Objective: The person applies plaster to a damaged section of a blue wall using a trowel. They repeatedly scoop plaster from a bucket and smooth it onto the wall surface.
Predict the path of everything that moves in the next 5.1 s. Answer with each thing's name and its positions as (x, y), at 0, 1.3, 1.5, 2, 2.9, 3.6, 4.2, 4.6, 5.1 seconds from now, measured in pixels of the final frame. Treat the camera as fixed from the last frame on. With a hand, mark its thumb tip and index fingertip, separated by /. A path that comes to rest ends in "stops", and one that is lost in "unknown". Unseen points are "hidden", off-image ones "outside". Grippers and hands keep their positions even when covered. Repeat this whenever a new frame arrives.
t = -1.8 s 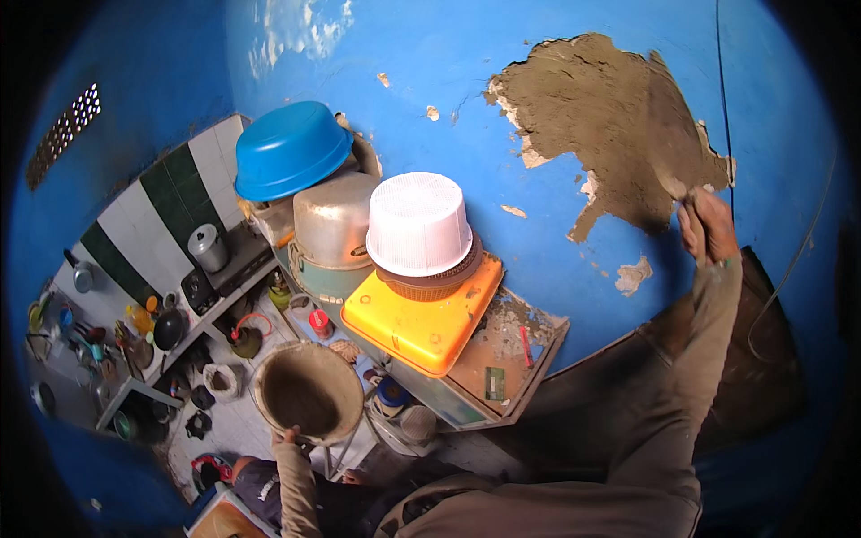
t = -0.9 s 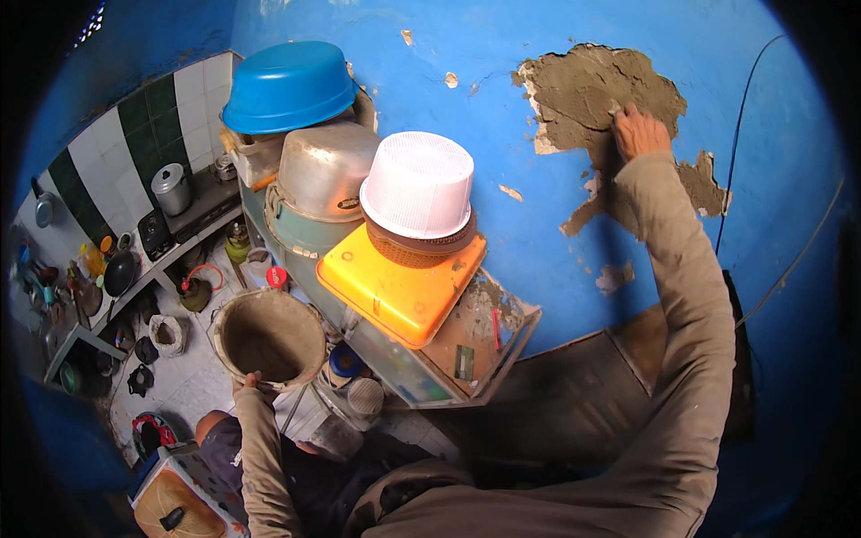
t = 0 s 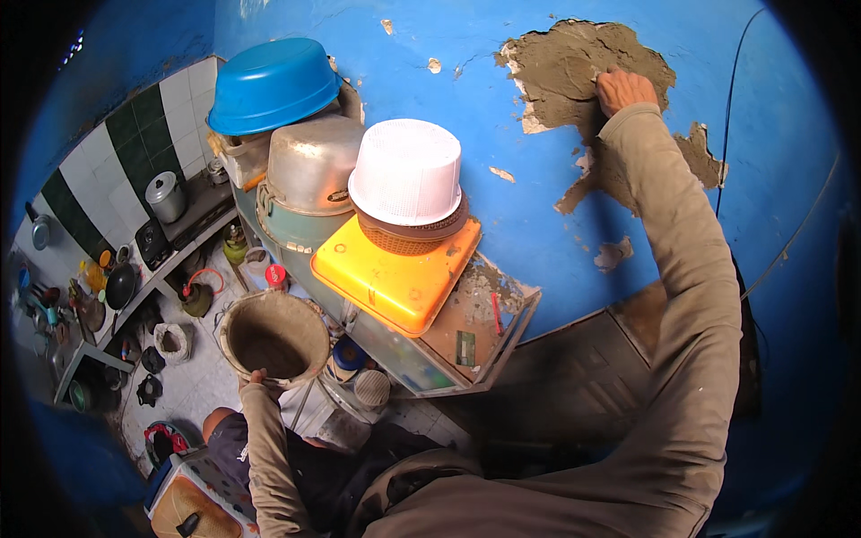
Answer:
plaster-coated bucket: (274, 339) (256, 344) (247, 346) (253, 342) (248, 349) (248, 351) (248, 344) (234, 346) (254, 347)
pointed metal trowel: (589, 74) (543, 151) (543, 168) (538, 141) (535, 130) (546, 140) (570, 144) (595, 210) (315, 324)
left hand: (257, 370)/(251, 364) (240, 370)/(234, 364) (232, 376)/(230, 372) (232, 370)/(235, 369) (231, 380)/(232, 376) (231, 383)/(233, 380) (227, 378)/(230, 375) (228, 379)/(220, 368) (259, 406)/(235, 384)
right hand: (604, 82)/(611, 87) (538, 168)/(528, 179) (542, 186)/(531, 198) (526, 159)/(517, 168) (528, 151)/(519, 160) (532, 152)/(522, 159) (560, 158)/(545, 165) (587, 239)/(576, 244) (368, 336)/(364, 321)

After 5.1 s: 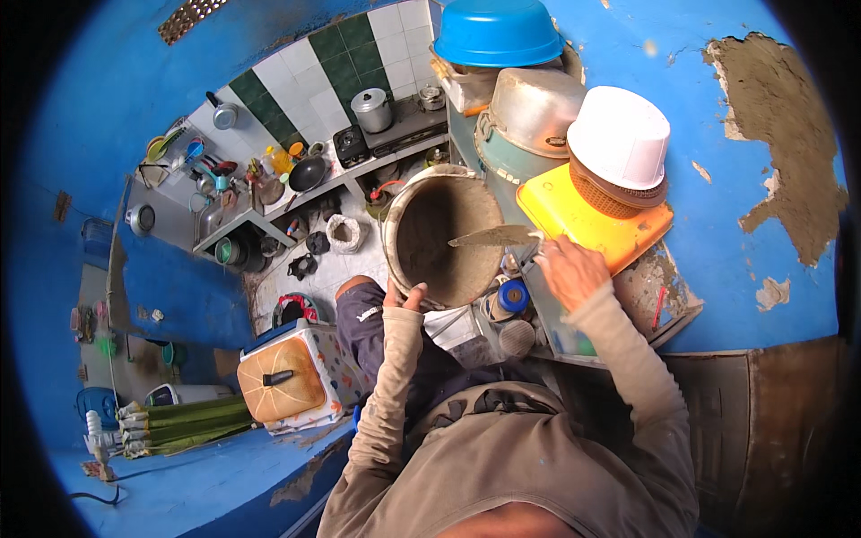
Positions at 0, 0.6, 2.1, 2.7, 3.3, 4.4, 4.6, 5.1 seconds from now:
plaster-coated bucket: (443, 238) (451, 248) (440, 243) (444, 250) stops
pointed metal trowel: (509, 235) (463, 272) (738, 205) (744, 190) (734, 175) (732, 185) (732, 180) (733, 175)
right hand: (550, 263)/(552, 249) (497, 282)/(494, 270) (727, 249)/(733, 241) (739, 222)/(734, 223) (722, 200)/(720, 204) (722, 215)/(717, 216) (720, 206)/(715, 209) (722, 202)/(719, 207)

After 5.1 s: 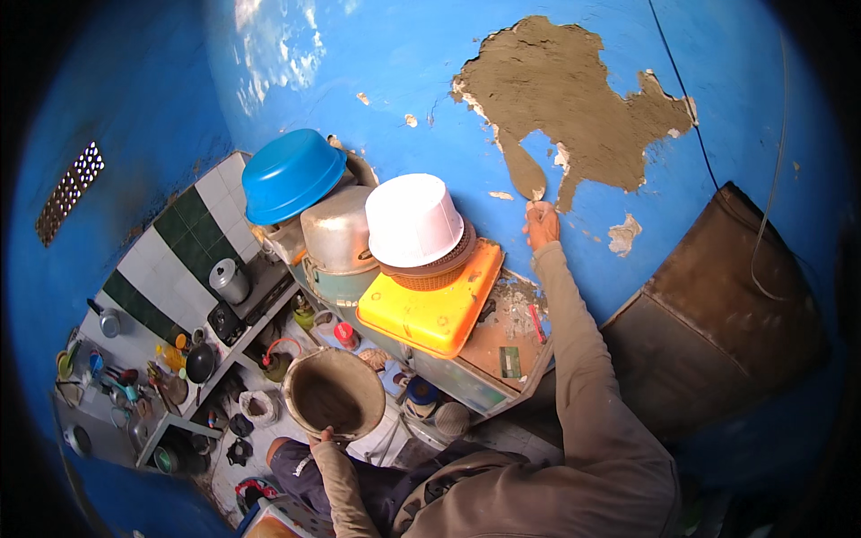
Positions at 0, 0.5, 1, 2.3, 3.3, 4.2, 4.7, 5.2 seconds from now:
plaster-coated bucket: (334, 395) (338, 390) (327, 387) (326, 378) (329, 382) (335, 390) (336, 394) (331, 402)
pointed metal trowel: (527, 178) (527, 183) (430, 328) (369, 374) (446, 336) (520, 266) (515, 186) (497, 121)
left hand: (329, 430)/(316, 418) (330, 425)/(319, 412) (331, 430)/(321, 420) (334, 434)/(318, 427) (328, 433)/(313, 422) (333, 431)/(324, 426) (334, 436)/(327, 431) (333, 445)/(321, 436)
right hand: (529, 207)/(531, 212) (526, 211)/(528, 218) (473, 346)/(469, 332) (407, 389)/(401, 375) (479, 361)/(482, 347) (551, 300)/(553, 280) (538, 228)/(540, 214) (505, 148)/(502, 148)

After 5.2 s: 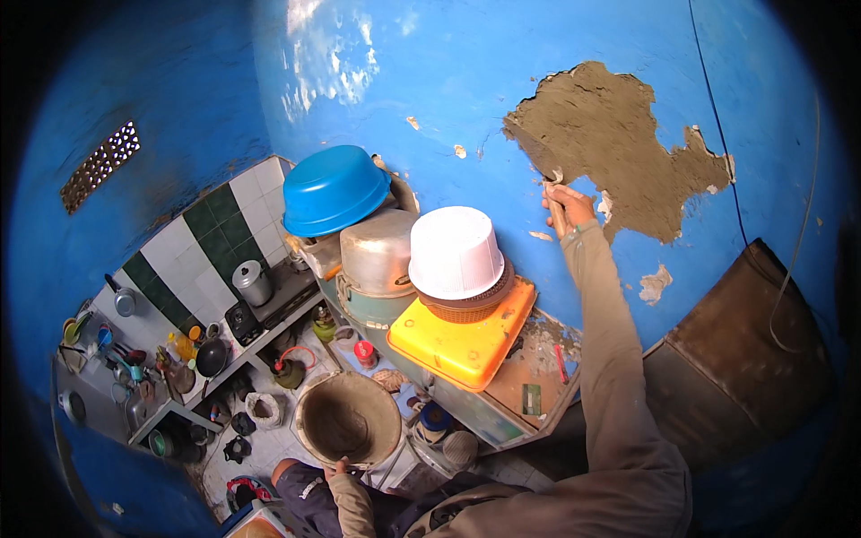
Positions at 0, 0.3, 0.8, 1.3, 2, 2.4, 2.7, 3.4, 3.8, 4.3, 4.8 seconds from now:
pointed metal trowel: (546, 163) (551, 162) (555, 165) (562, 164) (554, 179) (535, 167) (548, 165) (546, 182) (555, 174) (533, 174) (535, 176)
right hand: (552, 191)/(548, 190) (554, 186)/(551, 188) (561, 188)/(557, 190) (566, 184)/(562, 187) (556, 205)/(554, 207) (534, 192)/(537, 195) (544, 188)/(543, 193) (551, 209)/(548, 210) (557, 198)/(553, 201) (532, 197)/(530, 199) (534, 202)/(534, 204)

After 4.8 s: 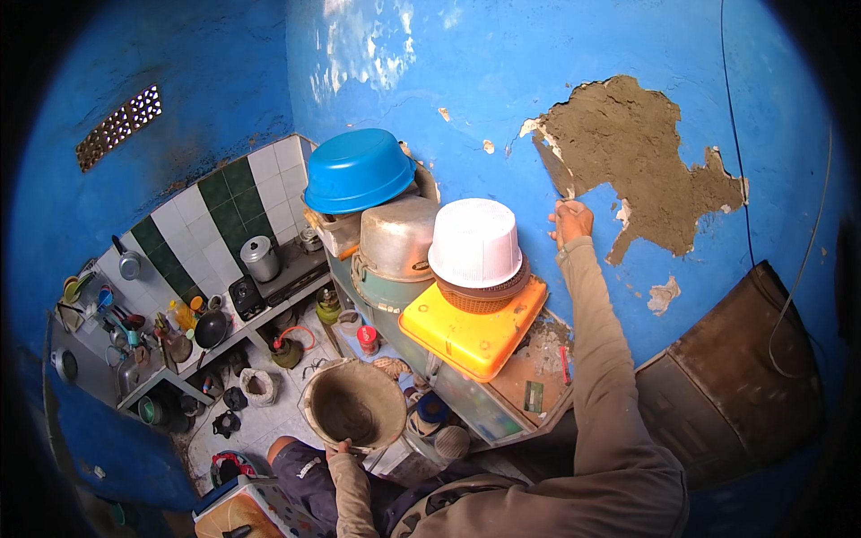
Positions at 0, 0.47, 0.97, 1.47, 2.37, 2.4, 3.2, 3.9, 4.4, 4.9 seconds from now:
pointed metal trowel: (561, 178) (559, 168) (546, 169) (536, 175) (537, 173) (536, 173) (530, 178) (530, 164) (527, 189) (559, 165)
right hand: (557, 202)/(557, 204) (554, 189)/(551, 192) (546, 194)/(545, 199) (537, 195)/(537, 202) (534, 196)/(539, 199) (533, 195)/(538, 199) (528, 199)/(529, 204) (534, 192)/(541, 190) (536, 206)/(544, 204) (554, 195)/(562, 192)

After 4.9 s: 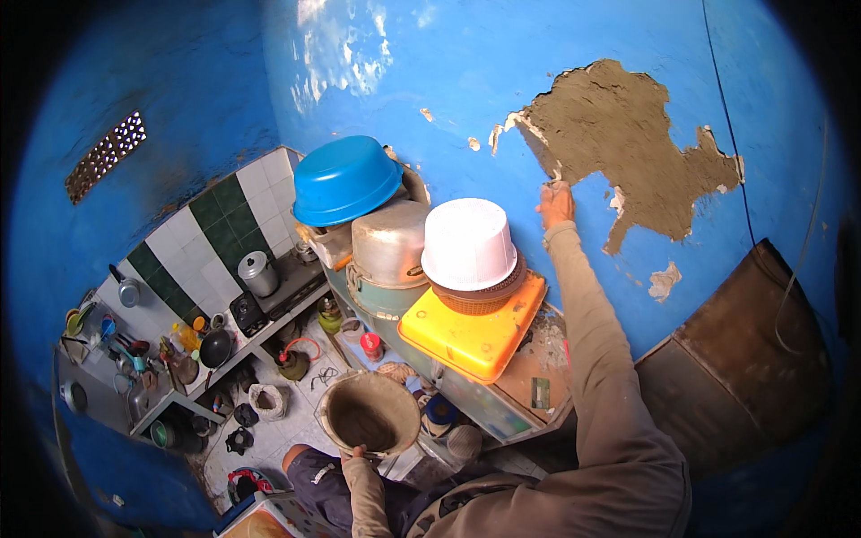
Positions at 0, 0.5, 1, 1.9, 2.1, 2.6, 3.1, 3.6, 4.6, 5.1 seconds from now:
plaster-coated bucket: (369, 414) (367, 417) (369, 416) (373, 417) (372, 417) (370, 416) (366, 412) (357, 398) (358, 397) (350, 393)
pointed metal trowel: (548, 159) (561, 160) (578, 191) (576, 151) (605, 162) (565, 144) (602, 186) (413, 385) (358, 381) (378, 398)
left hand: (359, 449)/(348, 438) (361, 451)/(347, 439) (360, 451)/(351, 440) (361, 449)/(350, 433) (360, 449)/(350, 434) (358, 450)/(349, 436) (359, 446)/(349, 433) (356, 446)/(345, 435) (354, 450)/(340, 436) (351, 448)/(331, 433)
right hand: (544, 190)/(553, 186) (560, 184)/(557, 189) (576, 215)/(572, 217) (571, 178)/(578, 184) (594, 187)/(592, 194) (562, 175)/(563, 182) (592, 206)/(589, 213) (466, 387)/(457, 372) (405, 390)/(392, 379) (417, 399)/(405, 386)

